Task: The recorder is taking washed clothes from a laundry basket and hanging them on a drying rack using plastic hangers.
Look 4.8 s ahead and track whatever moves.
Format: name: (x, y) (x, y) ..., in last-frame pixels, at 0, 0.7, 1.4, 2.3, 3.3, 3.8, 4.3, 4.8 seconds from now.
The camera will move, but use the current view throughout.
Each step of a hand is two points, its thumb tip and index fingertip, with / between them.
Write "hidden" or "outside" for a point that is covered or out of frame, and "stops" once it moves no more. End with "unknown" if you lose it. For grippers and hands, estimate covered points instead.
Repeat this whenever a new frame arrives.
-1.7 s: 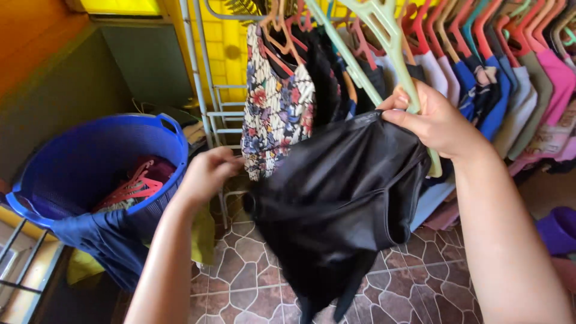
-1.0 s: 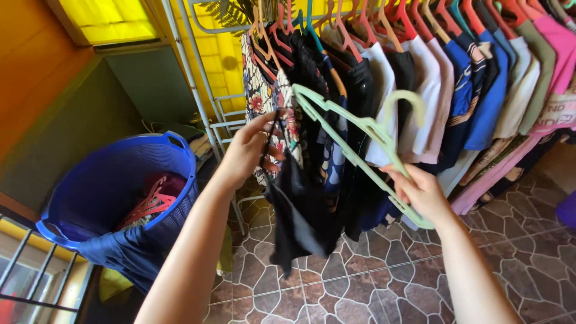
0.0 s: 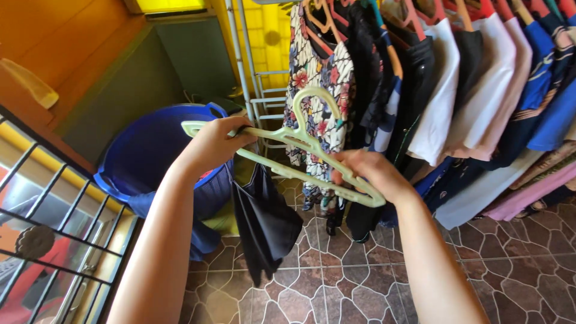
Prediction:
black camisole: (265, 223) (250, 226) (244, 222) (267, 215) (287, 225) (295, 191) (294, 173) (274, 148)
pale green plastic hanger: (297, 140) (263, 121) (216, 137) (257, 145) (287, 103) (301, 35) (301, 31) (281, 23)
left hand: (254, 140)/(250, 132) (219, 137)/(213, 136) (180, 152)/(176, 153) (227, 161)/(223, 163) (205, 151)/(178, 134) (260, 165)/(251, 157) (263, 135)/(249, 121) (299, 75)/(300, 59)
right hand: (348, 157)/(332, 164) (263, 231)/(264, 213) (334, 173)/(330, 166) (331, 137)/(328, 128) (368, 132)/(366, 131) (389, 84)/(381, 71) (368, 91)/(361, 80) (307, 72)/(305, 62)

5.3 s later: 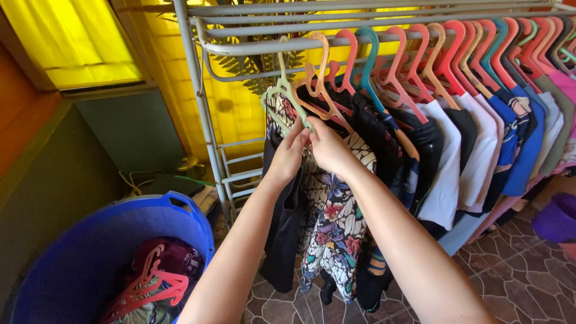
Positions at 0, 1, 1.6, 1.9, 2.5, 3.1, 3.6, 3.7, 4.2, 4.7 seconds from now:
black camisole: (284, 229) (293, 231) (314, 232) (353, 240) (364, 186) (364, 186) (364, 186) (364, 186) hidden hidden
pale green plastic hanger: (285, 90) (285, 104) (283, 110) (296, 103) stops
floral top on peach hanger: (337, 216) (337, 216) (349, 221) (357, 216) (368, 215) (361, 237) (348, 250) (350, 247) (323, 206) (323, 206)
dark top on pink hanger: (383, 148) (383, 148) (383, 148) (383, 148) (383, 148) (365, 169) (357, 167) (357, 167) (373, 124) (363, 168)
blue patterned garment on teal hanger: (409, 180) (409, 180) (409, 180) (401, 223) (410, 216) (388, 225) (393, 224) (393, 224) (408, 217) (375, 195)
black garment on pink hanger: (428, 157) (428, 157) (428, 157) (428, 157) (428, 157) (428, 157) (462, 215) (461, 209) (511, 164) (511, 164)
white shirt on pink hanger: (445, 167) (445, 167) (445, 167) (445, 167) (445, 167) (445, 167) (466, 169) (455, 165) (438, 191) (490, 191)
black shirt on tan hanger: (466, 144) (466, 144) (466, 144) (466, 144) (466, 144) (466, 144) (466, 144) (466, 144) (466, 144) (479, 151)
pale lilac shirt on red hanger: (483, 153) (483, 153) (483, 153) (483, 153) (483, 153) (483, 153) (483, 153) (483, 153) (483, 153) (494, 173)
pale pink shirt on red hanger: (498, 153) (498, 153) (498, 153) (498, 153) (498, 153) (498, 153) (498, 153) (498, 153) (498, 153) (509, 190)
left hand: (307, 133)/(300, 118) (303, 144)/(297, 132) (295, 137)/(286, 131) (321, 152)/(288, 124) (366, 162)/(365, 142) (363, 171)/(351, 155) (342, 168)/(332, 161) (344, 170)/(335, 163) (428, 141)/(425, 131) (482, 126)/(474, 112)
right hand: (312, 134)/(308, 118) (317, 155)/(316, 141) (344, 144)/(351, 132) (374, 140)/(381, 114) (399, 134)/(406, 111) (382, 147)/(379, 135) (421, 135)/(436, 115) (413, 135)/(426, 114) (425, 128)/(422, 115) (483, 118)/(489, 104)

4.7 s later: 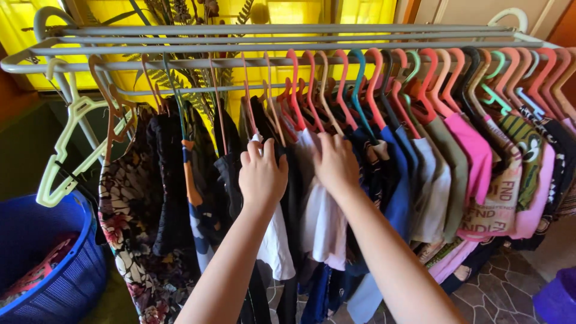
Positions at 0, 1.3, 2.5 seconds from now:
white shirt on pink hanger: (275, 229) (245, 239) (248, 185)
black shirt on tan hanger: (292, 184) (268, 207) (288, 227)
pale lilac shirt on red hanger: (317, 212) (304, 210) (306, 191)
pale pink shirt on red hanger: (337, 234) (328, 244) (333, 209)
left hand: (282, 156)/(271, 141) (264, 156)/(254, 136) (288, 205)/(267, 179)
right hand: (313, 149)/(321, 134) (311, 155)/(314, 140) (411, 175)/(418, 156)

